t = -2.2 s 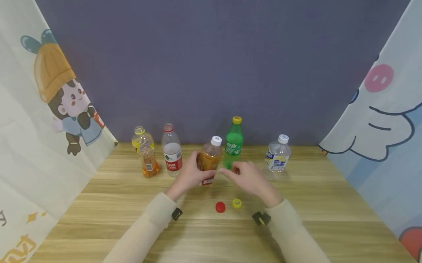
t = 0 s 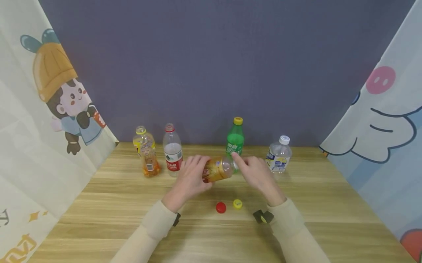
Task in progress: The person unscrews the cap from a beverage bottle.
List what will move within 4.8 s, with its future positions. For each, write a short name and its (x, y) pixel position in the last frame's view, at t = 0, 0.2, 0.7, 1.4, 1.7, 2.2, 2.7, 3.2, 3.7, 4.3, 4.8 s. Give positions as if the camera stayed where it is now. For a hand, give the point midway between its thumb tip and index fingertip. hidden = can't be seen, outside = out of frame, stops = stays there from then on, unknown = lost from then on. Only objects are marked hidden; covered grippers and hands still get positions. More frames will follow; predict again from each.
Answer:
left hand: (213, 173) (214, 173) (214, 173) (213, 174) (214, 175) (213, 176) (213, 175) (213, 175) (213, 176) (213, 182) (212, 177)

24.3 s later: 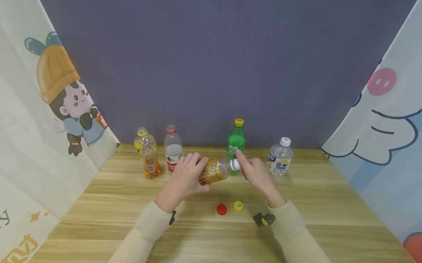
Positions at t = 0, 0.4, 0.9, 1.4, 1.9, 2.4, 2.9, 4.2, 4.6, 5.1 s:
amber iced tea bottle: (212, 172) (212, 172) (211, 171) (210, 170) (210, 165) (208, 161) (206, 158) (204, 155) stops
white bottle cap: (235, 164) (234, 165) (234, 164) (236, 162) (234, 165) (234, 168) (233, 175) (233, 187) (231, 190) (231, 191)
left hand: (210, 175) (209, 175) (209, 174) (209, 173) (208, 169) (207, 166) (207, 163) (205, 157) stops
right hand: (244, 165) (241, 165) (239, 165) (243, 165) (238, 167) (237, 171) (235, 179) (234, 191) (233, 195) (232, 196)

